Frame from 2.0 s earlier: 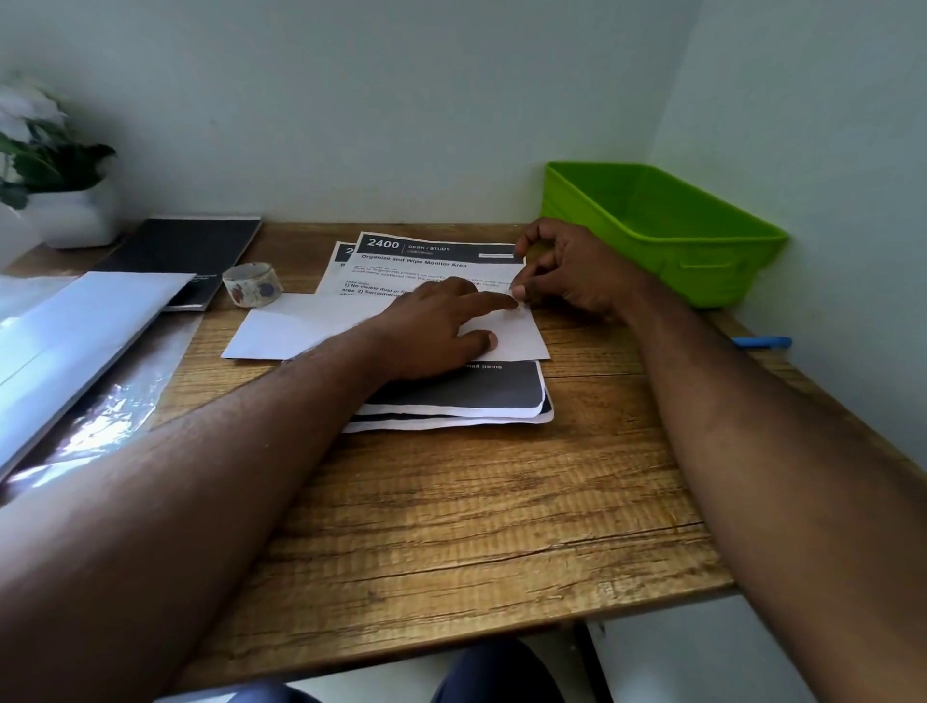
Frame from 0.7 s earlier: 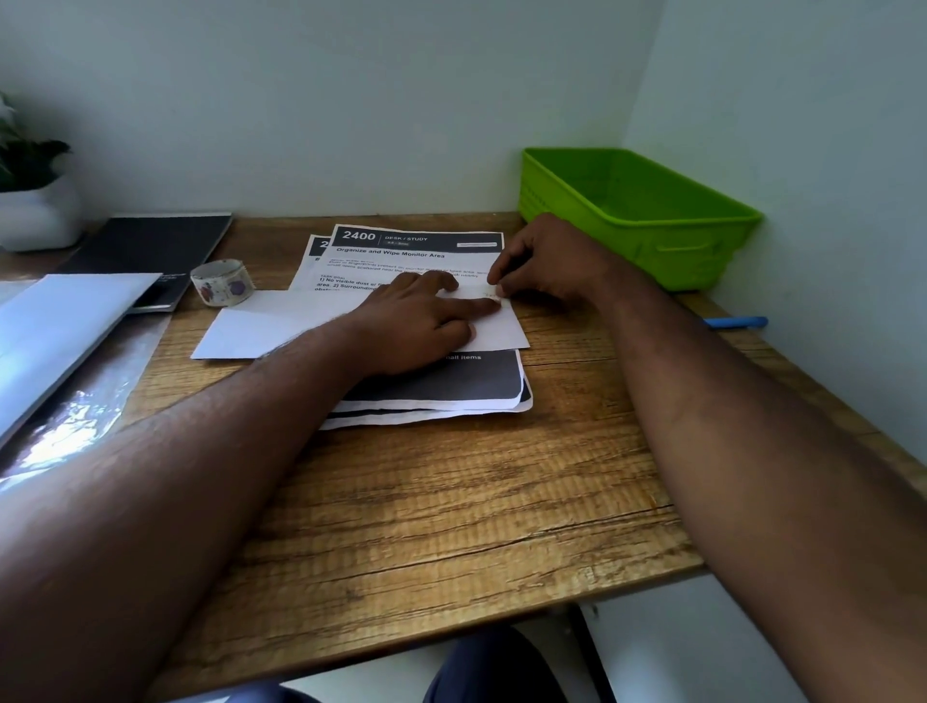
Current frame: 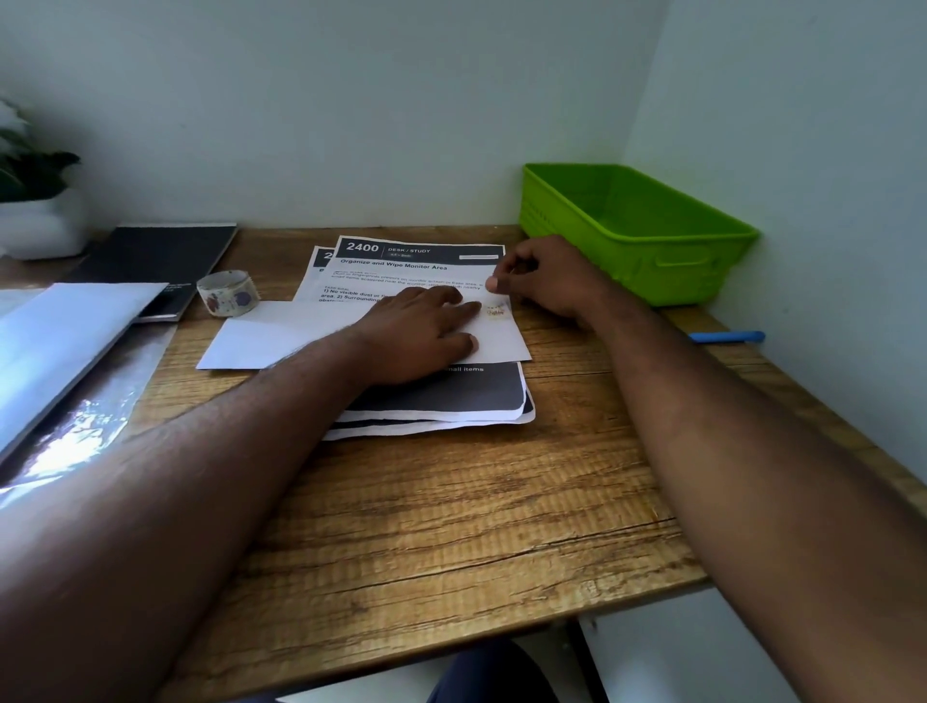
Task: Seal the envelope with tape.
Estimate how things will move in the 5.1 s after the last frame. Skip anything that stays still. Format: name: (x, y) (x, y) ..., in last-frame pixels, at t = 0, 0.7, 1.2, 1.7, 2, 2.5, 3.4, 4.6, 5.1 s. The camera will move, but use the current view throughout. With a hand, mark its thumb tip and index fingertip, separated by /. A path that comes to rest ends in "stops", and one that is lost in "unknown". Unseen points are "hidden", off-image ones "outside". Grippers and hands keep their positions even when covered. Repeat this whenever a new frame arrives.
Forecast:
white envelope with patterned tape: (340, 328) (337, 327) (337, 327) (337, 327) (337, 327) (347, 322) (583, 11) (624, 203) (624, 210)
left hand: (474, 333)/(479, 295) (480, 333)/(472, 290) (480, 334)/(468, 289) (480, 334)/(469, 291) (480, 334)/(472, 290) (474, 323)/(474, 225) outside (608, 172)/(595, 188) (629, 101)/(594, 156)
right hand: (486, 285)/(497, 281) (482, 298)/(492, 295) (484, 313)/(494, 286) (485, 295)/(490, 251) (489, 296)/(489, 253) (489, 297)/(497, 287) outside (650, 181)/(632, 184) (659, 183)/(642, 186)

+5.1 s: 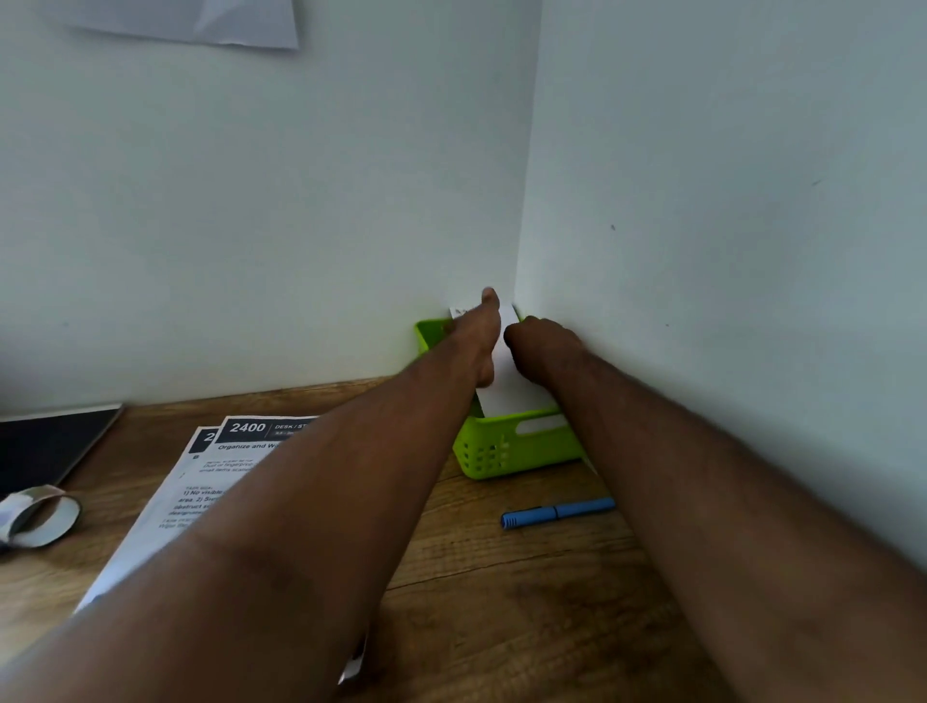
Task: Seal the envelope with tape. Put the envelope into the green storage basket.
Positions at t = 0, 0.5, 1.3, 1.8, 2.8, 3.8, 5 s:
white envelope with patterned tape: (501, 370) (460, 382) stops
printed sheet headed 2400: (217, 486) (217, 486) (250, 544) (238, 536) (225, 559) (245, 551) (230, 571)
left hand: (491, 277)/(479, 314) (306, 434)/(318, 405) (250, 480)/(247, 453) (245, 482)/(215, 383) (223, 472)/(255, 468) (242, 477)/(259, 450) (198, 485)/(213, 468)
right hand: (529, 344)/(518, 344) (402, 349)/(381, 337) (322, 439)/(336, 392) (345, 412)/(344, 397) (353, 429)/(333, 418) (313, 455)/(320, 435) (317, 455)/(318, 444)

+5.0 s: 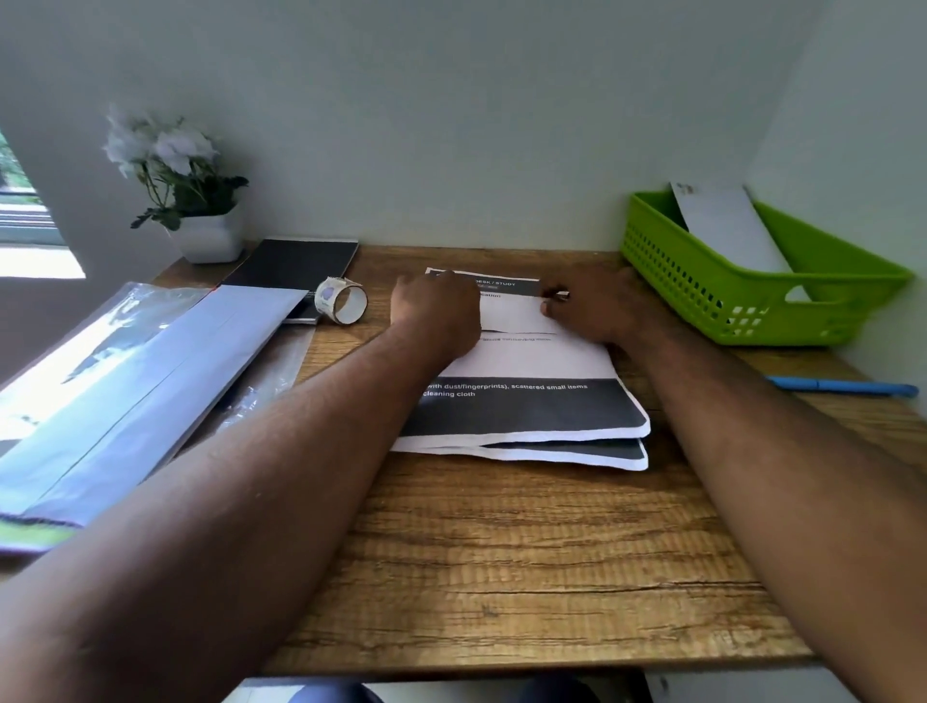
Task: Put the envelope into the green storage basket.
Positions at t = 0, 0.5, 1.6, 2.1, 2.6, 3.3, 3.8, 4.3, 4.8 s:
printed sheet headed 2400: (514, 362) (521, 329) (509, 328) (511, 325) (516, 321) (508, 324) (515, 329) (517, 334) (509, 308)
left hand: (456, 302)/(458, 294) (467, 260)/(482, 241) (490, 309)/(490, 281) (489, 307)/(490, 278) (489, 306)/(493, 281) (468, 299)/(445, 289) (457, 297)/(453, 264) (461, 297)/(475, 234) (472, 308)/(481, 299)
right hand: (546, 300)/(541, 293) (543, 270)/(544, 262) (517, 305)/(510, 317) (536, 306)/(521, 296) (538, 292)/(528, 284) (535, 300)/(523, 295) (538, 315)/(539, 301) (541, 327)/(552, 300) (545, 311)/(540, 300)

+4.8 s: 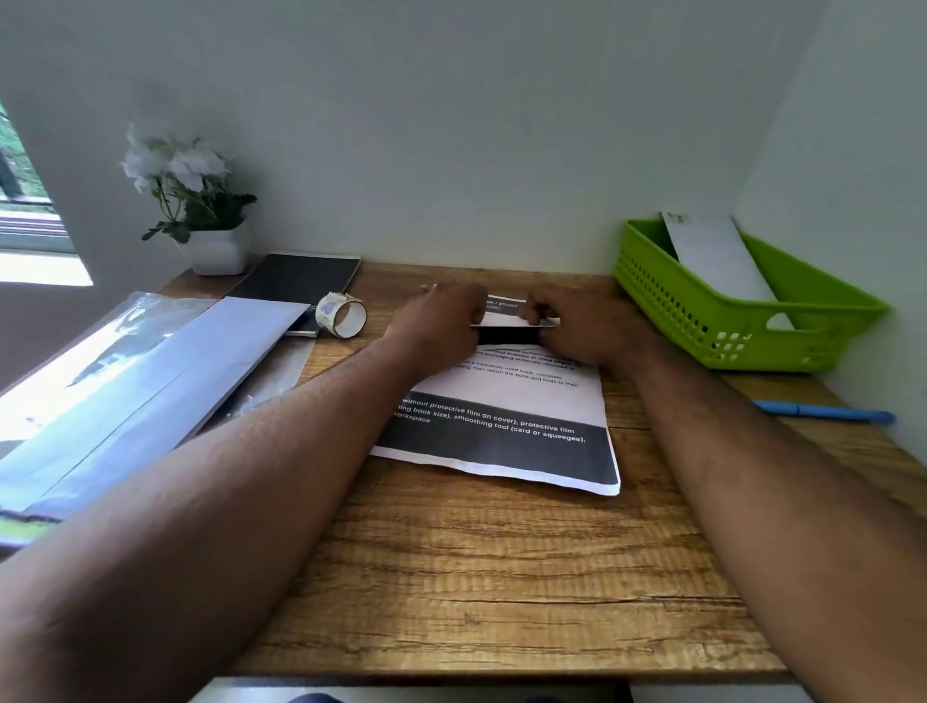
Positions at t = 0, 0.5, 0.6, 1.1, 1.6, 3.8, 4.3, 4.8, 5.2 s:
printed sheet headed 2400: (504, 328) (505, 331) (505, 331) (497, 332) (499, 332) (434, 326) stops
white envelope with yellow flap strip: (159, 391) (159, 391) (159, 391) (159, 391) (159, 391) hidden (344, 245) (402, 266) (399, 260)
left hand: (468, 327)/(477, 318) (501, 330)/(490, 305) (498, 332)/(491, 306) (493, 333)/(483, 302) (488, 327)/(491, 301) unknown
right hand: (538, 331)/(533, 321) (517, 317)/(519, 325) (509, 316)/(498, 313) (510, 326)/(505, 312) (518, 317)/(510, 310) unknown

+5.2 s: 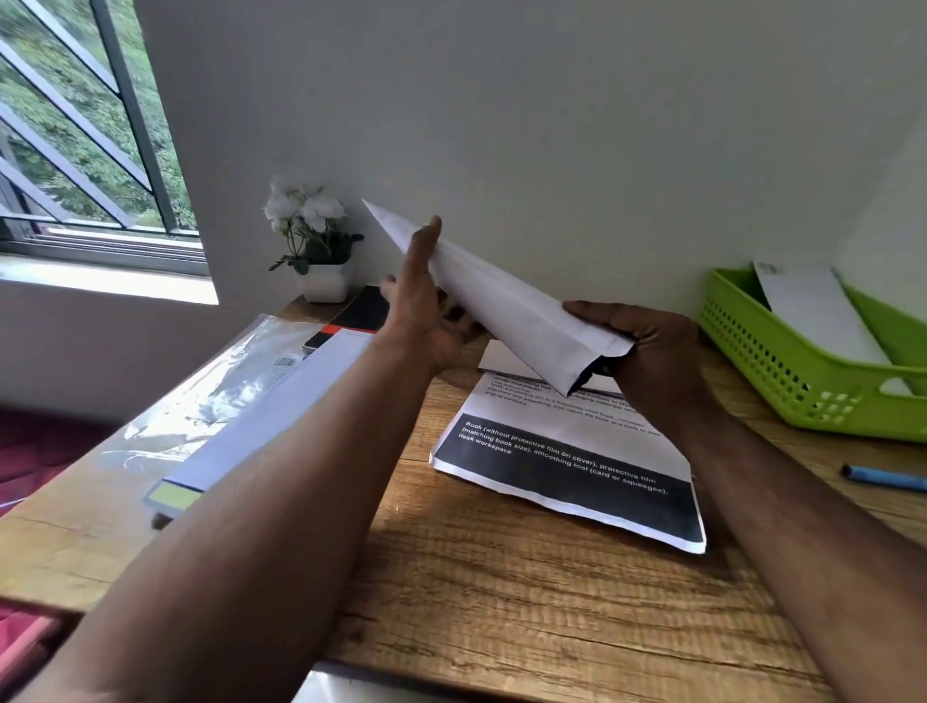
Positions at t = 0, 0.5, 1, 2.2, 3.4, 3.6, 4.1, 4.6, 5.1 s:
printed sheet headed 2400: (514, 362) (514, 362) (574, 370) (571, 328) (571, 345) (570, 341) (541, 337) hidden hidden
white envelope with yellow flap strip: (500, 302) (501, 250) (429, 279) (346, 274) (376, 265) (389, 267) (424, 286) (498, 306) (487, 299)
left hand: (456, 217)/(434, 269) (446, 212)/(497, 236) (383, 230)/(448, 244) (314, 247)/(363, 238) (375, 254)/(401, 249) (389, 258)/(417, 253) (425, 270)/(442, 269) (495, 286)/(519, 289) (475, 274)/(490, 280)
right hand: (569, 339)/(570, 300) (586, 313)/(580, 300) (596, 375)/(603, 359) (616, 325)/(615, 323) (618, 338)/(617, 331) (618, 332)/(617, 328) (584, 325)/(572, 280) (555, 343)/(568, 278) (555, 397)/(536, 324)

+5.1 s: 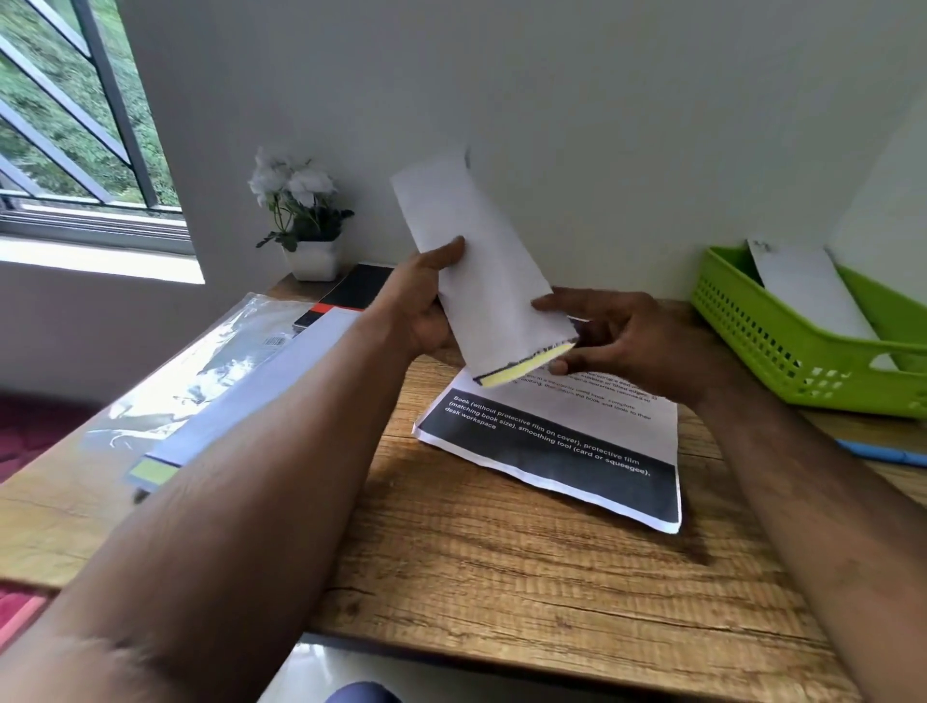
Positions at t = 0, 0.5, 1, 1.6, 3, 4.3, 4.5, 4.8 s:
white envelope with yellow flap strip: (481, 275) (556, 340) (584, 402) (567, 432) (534, 379) (552, 347) stops
left hand: (469, 250)/(484, 257) (559, 301)/(565, 310) (568, 346)/(571, 349) (539, 320)/(531, 311) (540, 325)/(527, 334) (558, 398)/(562, 398) (532, 401)/(528, 397) (558, 403)/(571, 388)
right hand: (549, 374)/(531, 300) (588, 290)/(589, 292) (599, 287)/(577, 302) (591, 308)/(591, 309) (552, 430)/(544, 410) (569, 418)/(572, 400) (578, 415)/(593, 402) (584, 417)/(601, 403)

